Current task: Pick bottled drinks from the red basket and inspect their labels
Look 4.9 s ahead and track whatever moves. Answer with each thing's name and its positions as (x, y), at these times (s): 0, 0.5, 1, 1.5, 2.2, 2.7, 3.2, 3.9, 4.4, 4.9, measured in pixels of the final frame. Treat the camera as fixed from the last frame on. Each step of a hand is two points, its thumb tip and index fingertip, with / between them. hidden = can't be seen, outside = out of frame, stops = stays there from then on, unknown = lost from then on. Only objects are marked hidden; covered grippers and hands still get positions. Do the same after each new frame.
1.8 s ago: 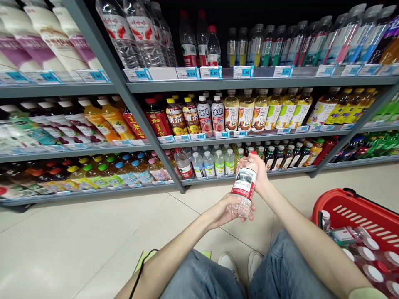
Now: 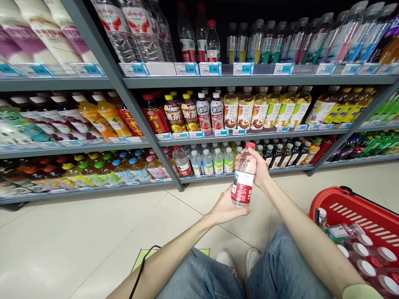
left hand: (251, 211)/(244, 195) (257, 214)/(251, 204) (255, 216)/(251, 204) (254, 214)/(250, 202) (250, 208)/(245, 194) (249, 202)/(242, 191) (242, 205)/(237, 188) (248, 213)/(245, 193) (251, 208)/(247, 194) (249, 205)/(248, 193)

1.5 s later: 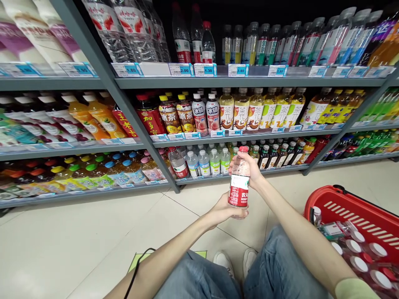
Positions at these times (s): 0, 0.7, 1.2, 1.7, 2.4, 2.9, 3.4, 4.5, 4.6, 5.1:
left hand: (250, 215)/(246, 203) (246, 209)/(241, 195) (244, 203)/(238, 192) (238, 206)/(233, 189) (244, 214)/(241, 194) (247, 209)/(243, 194) (245, 206)/(244, 194) (243, 194)/(246, 196) (245, 197)/(243, 193) (227, 191)/(222, 175)
right hand: (238, 153)/(235, 159) (239, 152)/(237, 158) (240, 152)/(241, 158) (240, 150)/(240, 156) (245, 151)/(241, 154) (243, 151)/(240, 155) (242, 153)/(241, 157) (241, 150)/(239, 156) (241, 150)/(238, 156) (243, 153)/(245, 155)

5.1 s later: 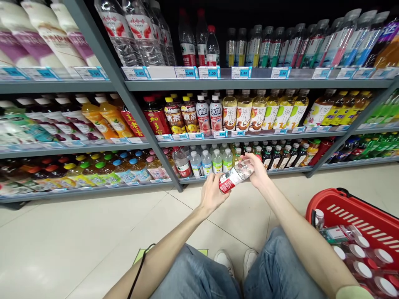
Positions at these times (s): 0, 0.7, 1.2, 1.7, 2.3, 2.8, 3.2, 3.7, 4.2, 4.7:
red-capped water bottle with red and white label: (237, 174) (238, 173) (247, 178) (240, 176) (231, 173) (237, 176) (241, 179) (233, 172) (221, 164) (221, 163)
left hand: (228, 190)/(224, 175) (222, 184)/(228, 175) (237, 201)/(243, 202) (232, 192)/(238, 186) (220, 177)/(224, 175) (221, 180)/(235, 188) (230, 193)/(238, 185) (237, 208)/(230, 171) (230, 198)/(212, 160) (230, 193)/(216, 162)
right hand: (245, 154)/(246, 155) (258, 155)/(260, 155) (264, 158)/(266, 158) (256, 154)/(258, 154) (243, 154)/(245, 147) unknown

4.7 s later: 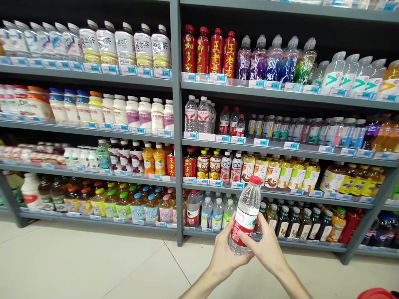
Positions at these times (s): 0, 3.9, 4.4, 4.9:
red-capped water bottle with red and white label: (246, 216) (224, 121) stops
right hand: (240, 232)/(245, 212) (214, 130)/(222, 133) unknown

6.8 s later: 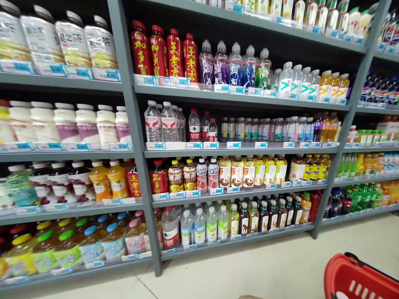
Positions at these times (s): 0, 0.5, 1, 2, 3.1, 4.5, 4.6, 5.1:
white-capped clear bottle with teal label: hidden hidden (240, 244) (223, 242) stops

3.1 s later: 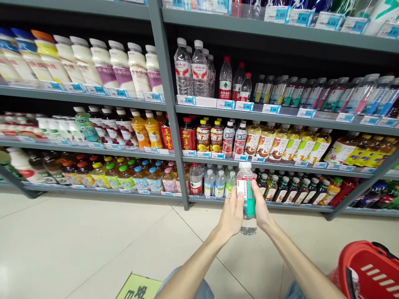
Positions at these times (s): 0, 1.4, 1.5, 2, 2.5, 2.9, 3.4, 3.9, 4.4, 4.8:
white-capped clear bottle with teal label: (246, 198) (246, 198) (246, 198) (246, 198) (255, 197) (260, 202) stops
left hand: (241, 191)/(245, 185) (241, 191)/(245, 186) (241, 191)/(244, 185) (241, 190)/(244, 184) (247, 192)/(246, 181) (261, 207)/(247, 179) (255, 205)/(254, 183) stops
right hand: (252, 180)/(240, 182) (252, 179)/(239, 181) (252, 179)/(239, 182) (251, 179)/(241, 183) (266, 174)/(246, 181) (270, 175)/(248, 176) (270, 175)/(246, 177) (268, 175)/(245, 176) stops

